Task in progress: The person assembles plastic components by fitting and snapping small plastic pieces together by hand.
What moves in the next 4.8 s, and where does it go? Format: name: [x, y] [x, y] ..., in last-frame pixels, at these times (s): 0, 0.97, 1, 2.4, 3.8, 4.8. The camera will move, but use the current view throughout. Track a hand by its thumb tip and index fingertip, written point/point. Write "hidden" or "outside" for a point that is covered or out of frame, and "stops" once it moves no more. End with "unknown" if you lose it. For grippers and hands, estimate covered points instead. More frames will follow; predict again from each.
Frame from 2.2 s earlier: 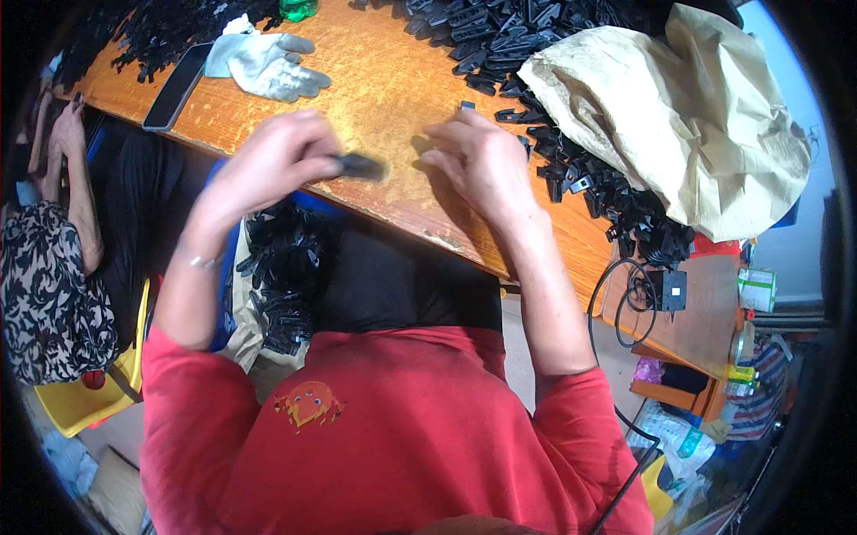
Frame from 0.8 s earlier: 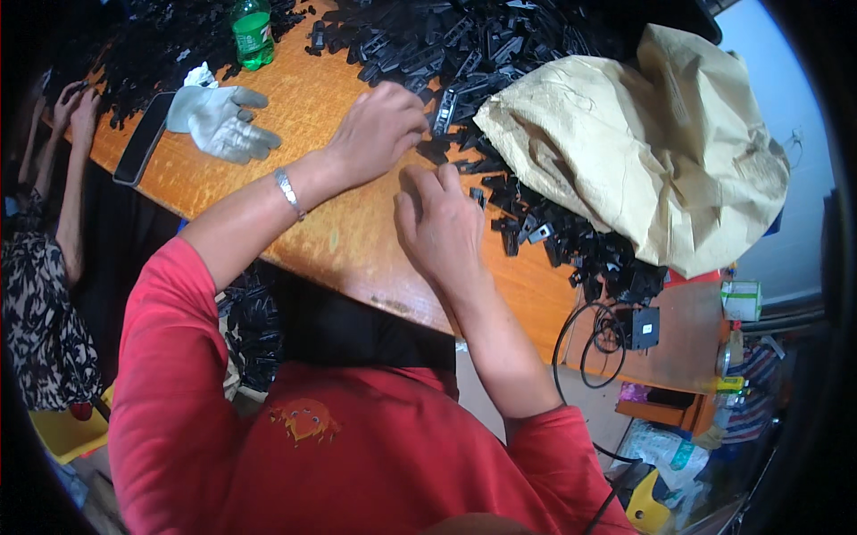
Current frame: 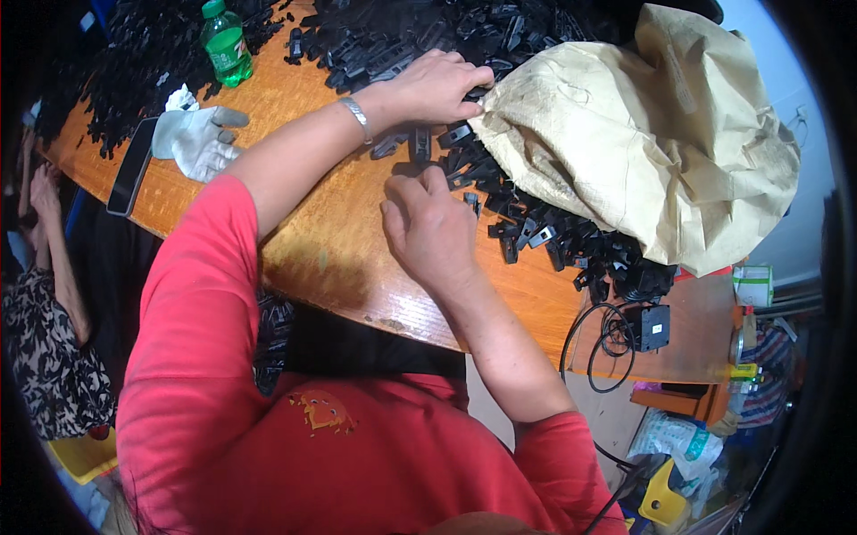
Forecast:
short black plastic clip piece: hidden [427, 185] [427, 185] [402, 241] hidden hidden
long black plastic clip piece: hidden hidden hidden [352, 195] [352, 195] [365, 227]
short black plastic clip piece: hidden hidden hidden hidden [450, 205] [429, 237]
left hand: [477, 108]/[485, 83] [408, 170]/[402, 154] [408, 168]/[401, 153] [335, 252]/[329, 221] [316, 195]/[319, 168] [345, 233]/[337, 217]
right hand: [390, 205]/[397, 188] [429, 198]/[430, 174] [430, 198]/[430, 175] [401, 254]/[407, 236] [448, 216]/[454, 199] [430, 252]/[428, 226]

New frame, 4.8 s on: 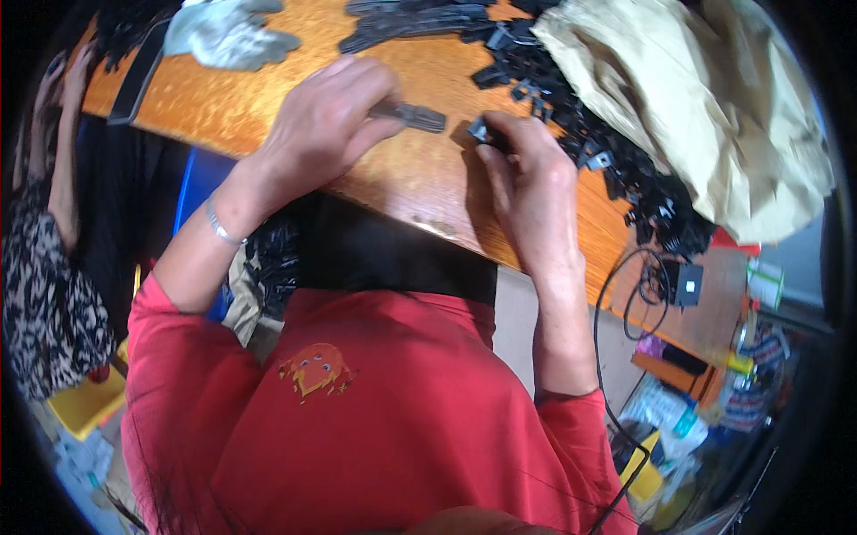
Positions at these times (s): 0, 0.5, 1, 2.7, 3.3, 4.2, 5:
long black plastic clip piece: [415, 116] [411, 113] [274, 168] hidden hidden hidden hidden
short black plastic clip piece: [489, 134] [450, 110] hidden hidden hidden hidden hidden
short black plastic clip piece: hidden hidden hidden [461, 79] [424, 101] hidden hidden
long black plastic clip piece: hidden hidden hidden [435, 40] [435, 40] [434, 39] [424, 53]
short black plastic clip piece: hidden hidden hidden hidden [432, 73] [439, 74] [474, 85]
left hand: [390, 122]/[383, 103] [394, 116]/[389, 96] [253, 164]/[254, 143] [369, 113]/[364, 91] [372, 117]/[366, 96] [400, 56]/[399, 25] [415, 64]/[418, 37]
right hand: [488, 151]/[489, 121] [457, 129]/[455, 108] [424, 122]/[428, 99] [464, 93]/[470, 73] [427, 120]/[428, 91] [432, 88]/[444, 65] [470, 91]/[463, 70]

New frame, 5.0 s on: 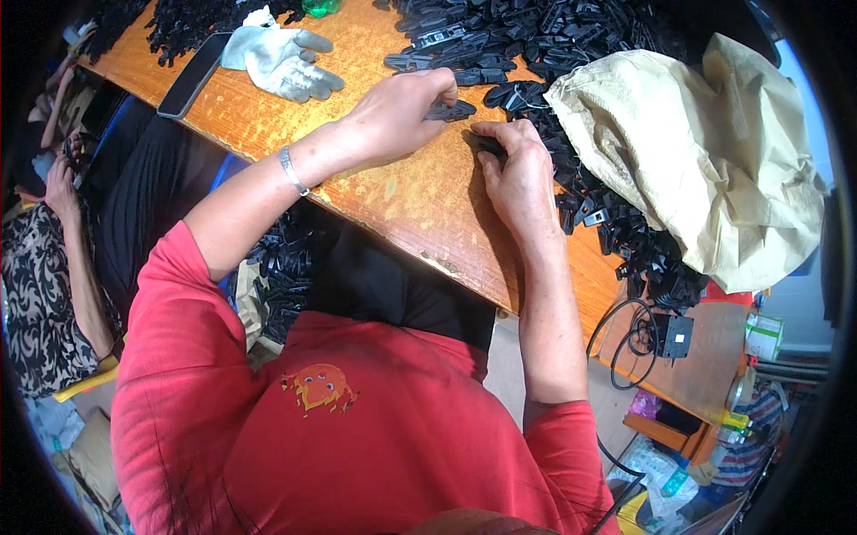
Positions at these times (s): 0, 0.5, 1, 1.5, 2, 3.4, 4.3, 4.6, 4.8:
long black plastic clip piece: [450, 111] [445, 136] [447, 156] [432, 140] [431, 141] [422, 139] hidden hidden hidden
short black plastic clip piece: [489, 144] [489, 140] [497, 138] [465, 142] [464, 141] [431, 141] hidden hidden hidden
long black plastic clip piece: hidden hidden hidden hidden hidden hidden [425, 82] [428, 131] [431, 139]
left hand: [441, 121]/[446, 96] [432, 163]/[448, 129] [437, 158]/[450, 142] [413, 145]/[410, 123] [418, 149]/[412, 130] [404, 149]/[393, 131] [421, 95]/[408, 84] [427, 128]/[430, 111] [421, 138]/[426, 120]
right hand: [486, 149]/[481, 130] [486, 149]/[497, 135] [494, 152]/[507, 140] [464, 161]/[468, 141] [471, 156]/[470, 133] [438, 149]/[440, 132] [488, 151]/[488, 138] [486, 150]/[489, 141] [489, 149]/[489, 146]

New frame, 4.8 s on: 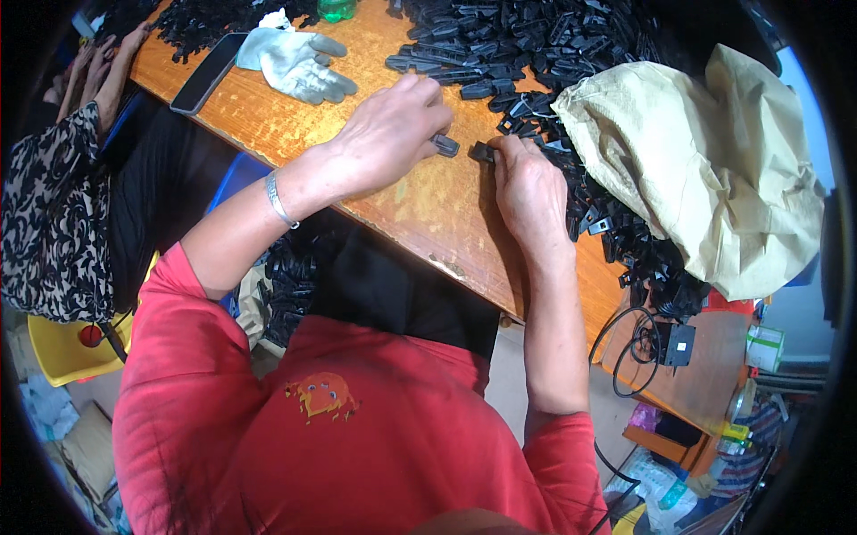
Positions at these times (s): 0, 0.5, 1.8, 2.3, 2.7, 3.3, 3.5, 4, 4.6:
long black plastic clip piece: [487, 90] [487, 90] hidden [448, 147] [444, 149] [438, 152] [442, 154] [426, 159] hidden
short black plastic clip piece: hidden hidden hidden [483, 170] [470, 170] [469, 154] [473, 154] [438, 161] hidden
left hand: [433, 143]/[439, 126] [418, 154]/[417, 134] [487, 99]/[493, 79] [430, 143]/[434, 124] [456, 170]/[448, 163] [427, 153]/[423, 136] [426, 152]/[423, 138] [404, 161]/[402, 147] [487, 101]/[495, 85]
right hand: [499, 157]/[499, 154] [477, 166]/[486, 150] [512, 167]/[512, 161] [483, 176]/[495, 168] [463, 163]/[467, 160] [470, 170]/[476, 147] [472, 172]/[477, 147] [439, 176]/[443, 158] [523, 142]/[525, 130]

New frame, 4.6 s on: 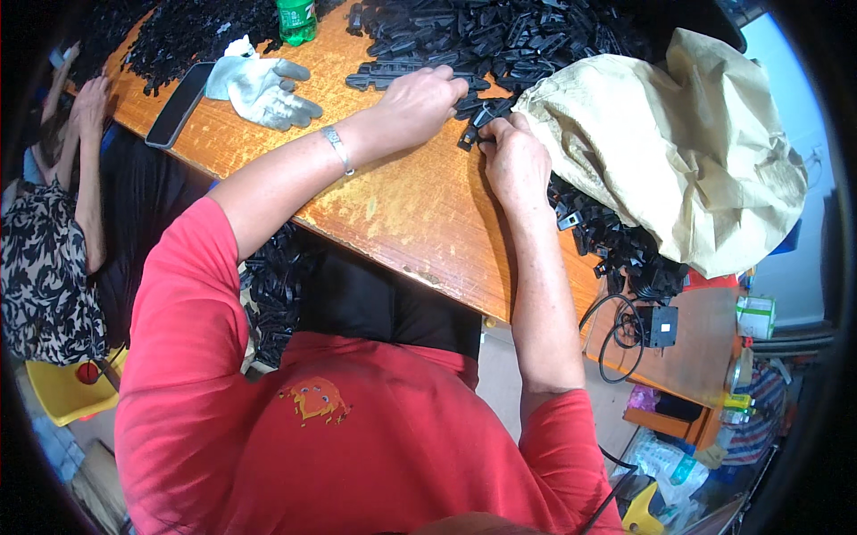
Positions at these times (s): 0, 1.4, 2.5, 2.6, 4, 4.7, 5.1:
long black plastic clip piece: [471, 83] [412, 173] hidden hidden hidden hidden hidden
short black plastic clip piece: [486, 136] [441, 171] hidden hidden hidden hidden hidden
long black plastic clip piece: hidden hidden hidden hidden [403, 144] [420, 157] [388, 170]
short black plastic clip piece: hidden hidden [484, 140] [484, 140] [420, 144] [450, 153] [401, 173]
left hand: [448, 110]/[455, 94] [391, 173]/[389, 157] [474, 116]/[460, 105] [473, 118]/[458, 105] [396, 150]/[393, 136] [403, 155]/[398, 141] [366, 166]/[364, 154]
right hand: [487, 146]/[487, 135] [441, 183]/[443, 167] [479, 148]/[481, 131] [477, 148]/[481, 131] [417, 155]/[423, 138] [441, 170]/[450, 150] [412, 184]/[423, 167]

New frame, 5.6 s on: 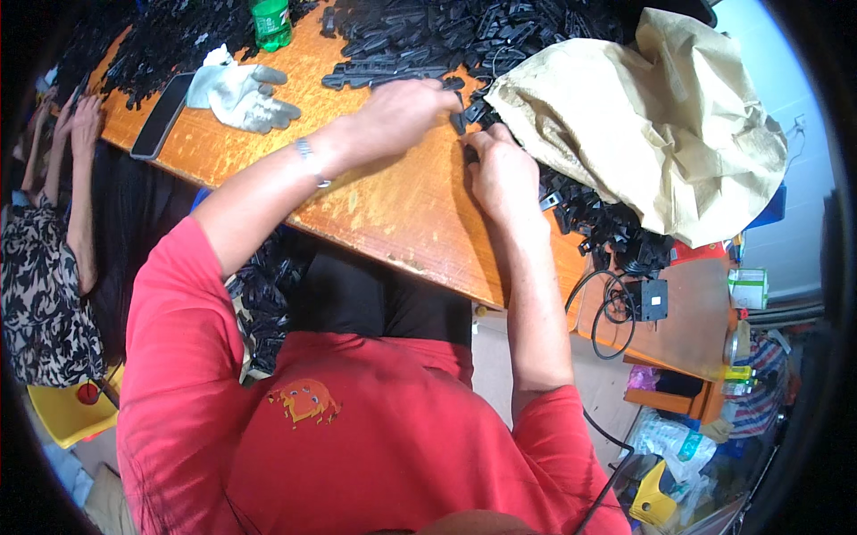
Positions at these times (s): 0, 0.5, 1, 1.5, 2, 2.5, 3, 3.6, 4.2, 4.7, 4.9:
long black plastic clip piece: hidden [446, 100] [408, 147] [408, 148] [409, 150] [362, 159] hidden hidden hidden hidden hidden
short black plastic clip piece: [471, 152] [465, 154] [464, 163] [459, 168] [435, 146] [374, 160] hidden hidden hidden hidden hidden
long black plastic clip piece: hidden hidden [442, 87] [442, 87] [442, 87] [442, 87] [449, 85] [405, 132] [396, 147] [398, 145] [384, 146]
short black plastic clip piece: hidden hidden hidden hidden hidden hidden [478, 98] [452, 134] [441, 134] [443, 136] [419, 140]
left hand: [434, 118]/[451, 109] [442, 119]/[446, 91] [387, 151]/[385, 133] [388, 151]/[384, 135] [388, 151]/[383, 136] [348, 162]/[346, 147] [422, 98]/[440, 82] [394, 137]/[396, 122] [384, 150]/[391, 126] [376, 149]/[372, 133] [376, 150]/[370, 136]
right hand: [478, 156]/[475, 153] [449, 158]/[464, 147] [457, 170]/[466, 159] [454, 175]/[461, 159] [434, 163]/[439, 142] [376, 173]/[382, 153] [478, 114]/[481, 106] [464, 133]/[454, 119] [434, 145]/[448, 129] [432, 153]/[443, 132] [415, 155]/[420, 134]

